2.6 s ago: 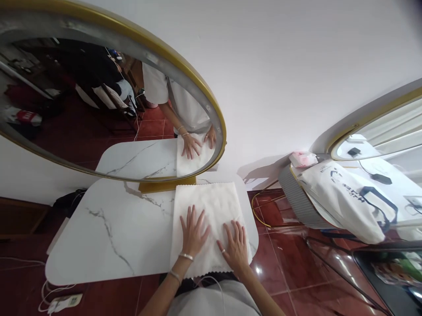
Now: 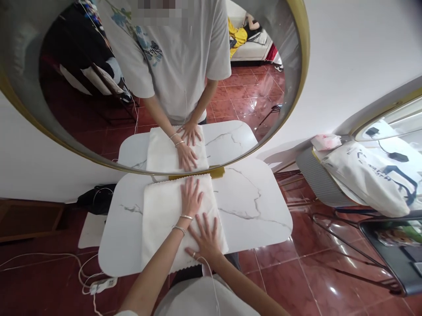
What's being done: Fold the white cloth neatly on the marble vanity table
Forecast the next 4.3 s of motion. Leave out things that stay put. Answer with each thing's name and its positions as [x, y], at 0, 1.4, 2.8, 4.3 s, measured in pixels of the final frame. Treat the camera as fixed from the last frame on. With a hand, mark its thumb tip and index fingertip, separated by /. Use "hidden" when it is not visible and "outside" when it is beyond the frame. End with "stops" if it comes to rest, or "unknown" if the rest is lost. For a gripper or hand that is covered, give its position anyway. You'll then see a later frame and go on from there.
white cloth with scalloped edges: [181, 222] [154, 218] [146, 218] [155, 205]
left hand: [202, 192]/[200, 180] [154, 190]/[149, 180] [142, 217]/[133, 206] [157, 217]/[152, 204]
right hand: [187, 251]/[188, 225] [161, 194]/[166, 181] [152, 200]/[153, 187] [162, 210]/[164, 194]

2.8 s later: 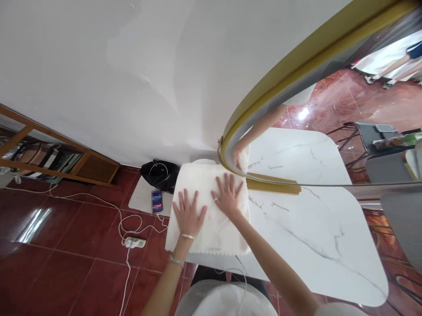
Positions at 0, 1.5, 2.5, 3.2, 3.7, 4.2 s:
white cloth with scalloped edges: [209, 208] [218, 199] [219, 221] [240, 252] hidden outside
left hand: [205, 206]/[198, 192] [219, 211]/[215, 196] [200, 197]/[197, 192] [266, 242]/[272, 245] unknown
right hand: [215, 191]/[218, 178] [224, 206]/[229, 190] [227, 230]/[228, 214] [228, 258]/[222, 250] unknown

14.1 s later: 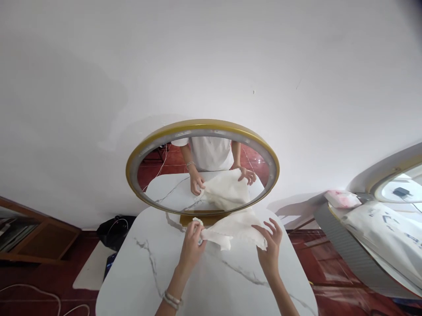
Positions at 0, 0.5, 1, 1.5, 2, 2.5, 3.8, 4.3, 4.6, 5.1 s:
white cloth with scalloped edges: [232, 231] [213, 271] [221, 286] [232, 294] [271, 263] outside [256, 260] [250, 244] [252, 247] [257, 236]
left hand: [202, 237]/[205, 233] [162, 252]/[162, 247] [175, 256]/[175, 251] [182, 250]/[179, 250] [206, 271]/[203, 270] [217, 275]/[214, 278] [239, 222]/[237, 212] [240, 206]/[234, 208] [243, 222]/[237, 212] [249, 212]/[244, 205]
right hand: [259, 238]/[255, 228] [258, 248]/[256, 238] [283, 278]/[272, 274] [286, 260]/[283, 259] [360, 297]/[356, 298] [356, 302]/[353, 301] [251, 222]/[251, 212] [244, 211]/[245, 204] [253, 225]/[253, 213] [260, 211]/[262, 203]

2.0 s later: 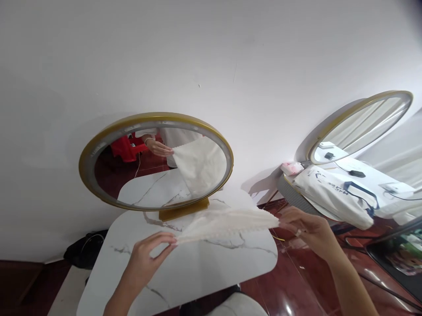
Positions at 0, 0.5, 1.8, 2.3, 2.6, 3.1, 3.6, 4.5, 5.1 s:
white cloth with scalloped edges: [228, 225] [240, 274] [232, 234] [227, 223] [227, 225] [232, 215] [239, 234] [240, 239] [235, 242]
left hand: [176, 247]/[175, 249] [187, 249]/[187, 253] [215, 207]/[213, 199] [215, 194]/[211, 197] [218, 206]/[213, 199] [223, 197]/[218, 192] [239, 245]/[235, 228] [241, 254]/[236, 236] [204, 213]/[205, 211]
right hand: [282, 227]/[282, 229] [286, 233]/[286, 234] [226, 205]/[225, 196] [219, 197]/[220, 191] [227, 207]/[227, 197] [233, 194]/[234, 187] [247, 236]/[249, 218] [252, 259]/[251, 238] [248, 261]/[247, 241]

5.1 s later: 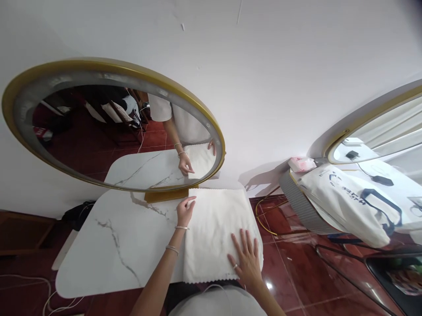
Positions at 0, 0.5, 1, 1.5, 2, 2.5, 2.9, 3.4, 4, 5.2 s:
white cloth with scalloped edges: [219, 233] [206, 235] [168, 237] [177, 235] [147, 239] [159, 239] [123, 249] [125, 229] [125, 233] [114, 260]
left hand: [190, 199]/[193, 197] [207, 208]/[206, 195] [175, 208]/[179, 198] [198, 209]/[199, 196] [170, 214]/[179, 202] [190, 218]/[189, 201] [147, 221]/[150, 207] [131, 204]/[130, 193] [123, 215]/[118, 205] [99, 275]/[97, 259]
right hand: [229, 252]/[231, 234] [211, 250]/[215, 231] [170, 260]/[176, 235] [179, 257]/[185, 234] [146, 267]/[152, 241] [159, 262]/[165, 241] [133, 251]/[138, 234] [135, 207]/[143, 196] [133, 210]/[137, 198] [98, 297]/[99, 265]

